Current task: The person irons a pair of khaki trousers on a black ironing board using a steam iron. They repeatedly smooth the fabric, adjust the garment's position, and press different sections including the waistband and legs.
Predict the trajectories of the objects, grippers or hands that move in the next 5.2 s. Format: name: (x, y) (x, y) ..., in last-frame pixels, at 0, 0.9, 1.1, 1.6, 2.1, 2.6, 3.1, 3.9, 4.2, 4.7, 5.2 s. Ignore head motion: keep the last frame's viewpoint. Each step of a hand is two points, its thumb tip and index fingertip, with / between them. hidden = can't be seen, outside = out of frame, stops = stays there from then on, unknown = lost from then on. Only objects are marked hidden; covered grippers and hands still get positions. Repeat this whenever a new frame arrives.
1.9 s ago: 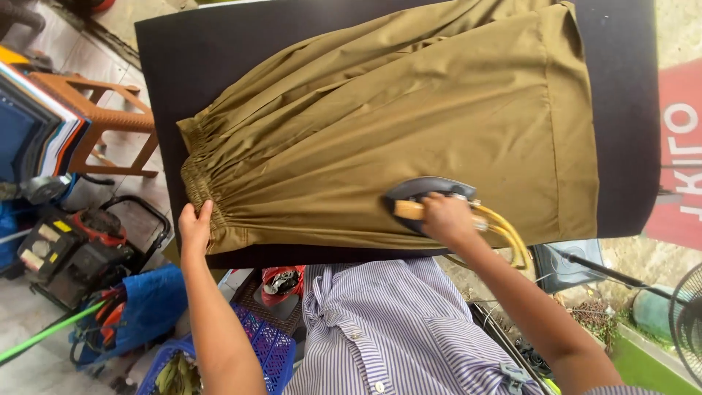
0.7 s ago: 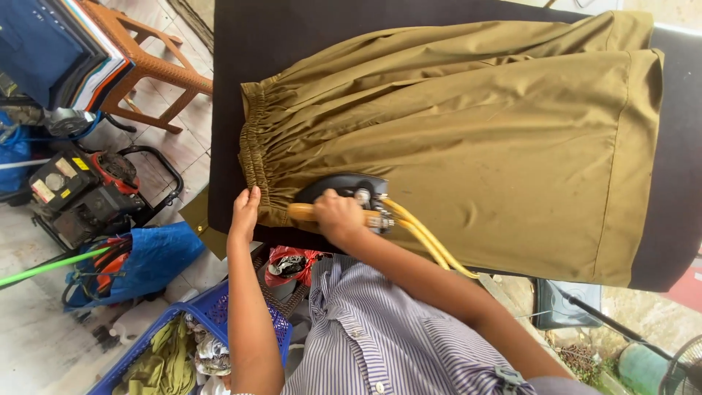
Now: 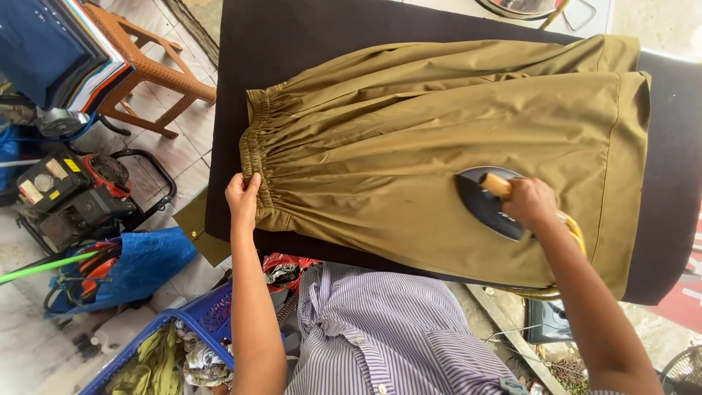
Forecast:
khaki trousers: (452, 159) (456, 156) (457, 154) (467, 155) (458, 161) (448, 167) (437, 162) (430, 168) (435, 169) (470, 163) (474, 168)
black steam iron with wooden handle: (497, 200) (416, 182) (392, 177) (396, 178) (574, 212) (447, 225) (615, 186) (642, 228) (670, 197) (688, 198) (688, 198)
left hand: (257, 174)/(256, 176) (255, 172)/(258, 178) (254, 172)/(258, 176) (253, 173)/(259, 177) (255, 171)/(259, 179) (257, 169)/(258, 174) (257, 168)/(252, 175) (255, 189)/(238, 199) (254, 200)/(236, 203) (258, 220)/(234, 206) (270, 234)/(270, 206)
right hand: (506, 206)/(507, 193) (409, 185)/(417, 180) (381, 185)/(387, 180) (387, 182)/(389, 179) (598, 211)/(607, 208) (442, 235)/(443, 228) (641, 176)/(656, 175) (670, 226)/(673, 222) (697, 189)/outside (614, 269)/(633, 269) (672, 267)/(681, 264)

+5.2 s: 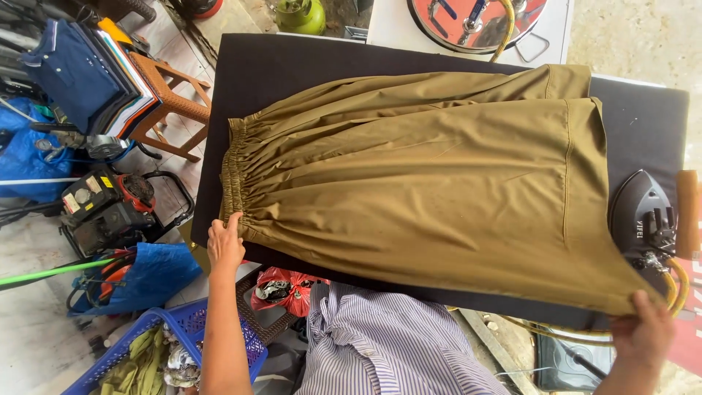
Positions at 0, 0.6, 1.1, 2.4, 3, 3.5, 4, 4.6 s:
khaki trousers: (422, 184) (419, 141) (417, 204) (400, 209) (396, 208) (409, 210) (417, 209) (400, 205)
left hand: (238, 239)/(239, 214) (215, 146)/(208, 145) (212, 239)/(224, 233) (230, 189)/(208, 198) (229, 189)/(209, 196) (230, 190)/(214, 191) (229, 189)/(214, 191) (251, 165)/(228, 165)
right hand: (634, 292)/(645, 290) outside outside/(561, 384) (559, 253)/(563, 254) (552, 239)/(564, 236) (589, 310)/(601, 316) (637, 293)/(652, 287) (571, 136)/(577, 141)

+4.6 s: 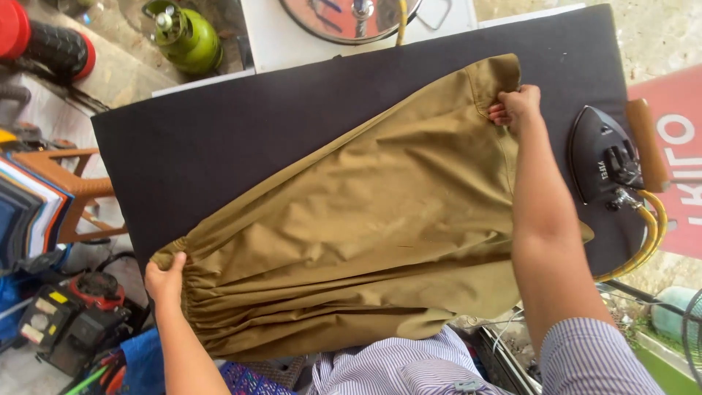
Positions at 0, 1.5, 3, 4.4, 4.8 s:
khaki trousers: (356, 230) (354, 221) (370, 212) (365, 255) (354, 260)
left hand: (183, 250)/(159, 260) (158, 254)/(158, 271) (161, 252)/(156, 260) (129, 285)/(126, 269) (118, 262)/(127, 268)
right hand: (501, 92)/(508, 93) (559, 199)/(569, 195) (470, 65)/(477, 70) (579, 282)/(598, 256) (558, 234)/(571, 222)

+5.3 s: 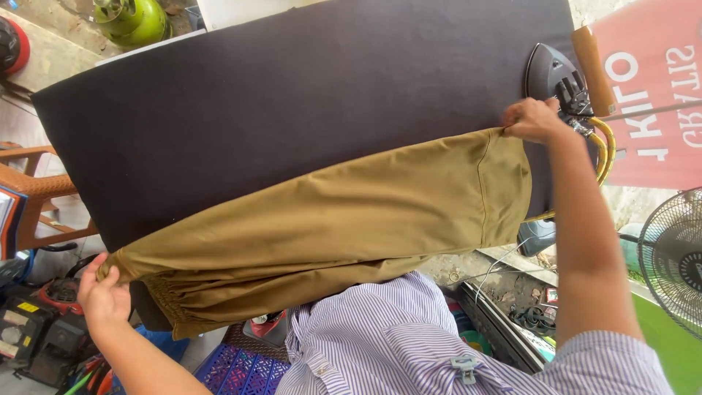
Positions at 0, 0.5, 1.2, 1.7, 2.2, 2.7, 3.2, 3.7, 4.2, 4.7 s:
khaki trousers: (335, 225) (333, 221) (325, 193) (329, 177) (324, 177) stops
left hand: (117, 267)/(104, 251) (115, 257)/(107, 253) (65, 223)/(41, 211) (121, 198)/(104, 192) (205, 223)/(172, 215) (244, 234)/(214, 227) stops
right hand: (508, 133)/(509, 133) (464, 148)/(446, 124) (504, 63)/(499, 49) (526, 117)/(533, 111) (508, 175)/(507, 178) (486, 186)/(511, 189) (509, 124)/(526, 128) (444, 155)/(436, 132) (510, 136)/(522, 143) (487, 105)/(498, 103)

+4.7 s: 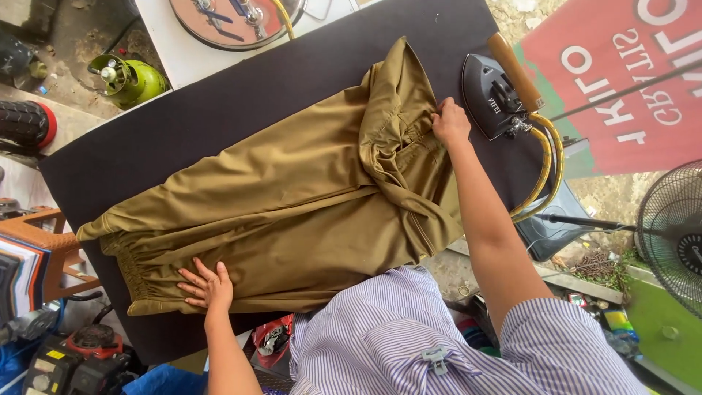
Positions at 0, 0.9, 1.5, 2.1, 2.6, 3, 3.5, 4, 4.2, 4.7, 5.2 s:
khaki trousers: (291, 203) (291, 206) (290, 203) (295, 194) (285, 197) (285, 194) (292, 202) (317, 210) (323, 206) (323, 209) (324, 199)
left hand: (219, 260)/(192, 256) (219, 260)/(194, 256) (218, 259)/(192, 256) (219, 259)/(186, 260) (226, 235)/(202, 223) (228, 235)/(204, 223) (217, 231)/(203, 228) (98, 217)/(102, 237) (102, 228)/(103, 233) (101, 217)/(95, 218) (113, 250)/(115, 257)
right hand: (432, 115)/(441, 111) (463, 130)/(460, 119) (459, 213)/(470, 215) (479, 150)/(487, 154) (440, 79)/(458, 71) (450, 62)/(453, 56) (504, 142)/(515, 116) (428, 71)/(423, 65) (454, 44)/(454, 43) (415, 154)/(418, 131) (510, 155)/(507, 168)

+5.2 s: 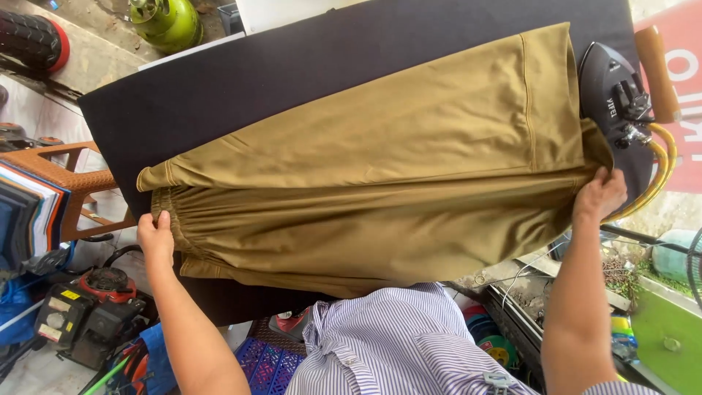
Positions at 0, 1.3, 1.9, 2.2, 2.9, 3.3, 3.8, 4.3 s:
khaki trousers: (384, 181) (381, 180) (378, 172) (378, 177) (369, 173) (359, 169) (368, 165) (374, 168)
left hand: (162, 210)/(162, 217) (168, 263)/(171, 255) (192, 191)/(204, 193) (201, 160)/(199, 169) (178, 164)/(187, 161) (251, 185)/(235, 179) (257, 185)/(227, 184) (236, 183)/(208, 188)
right hand: (608, 165)/(601, 178) (575, 231)/(579, 243) (541, 180)/(545, 148) (610, 105)/(591, 87) outside (547, 53)/(553, 53) (576, 26)/(590, 11) (503, 143)/(517, 112)

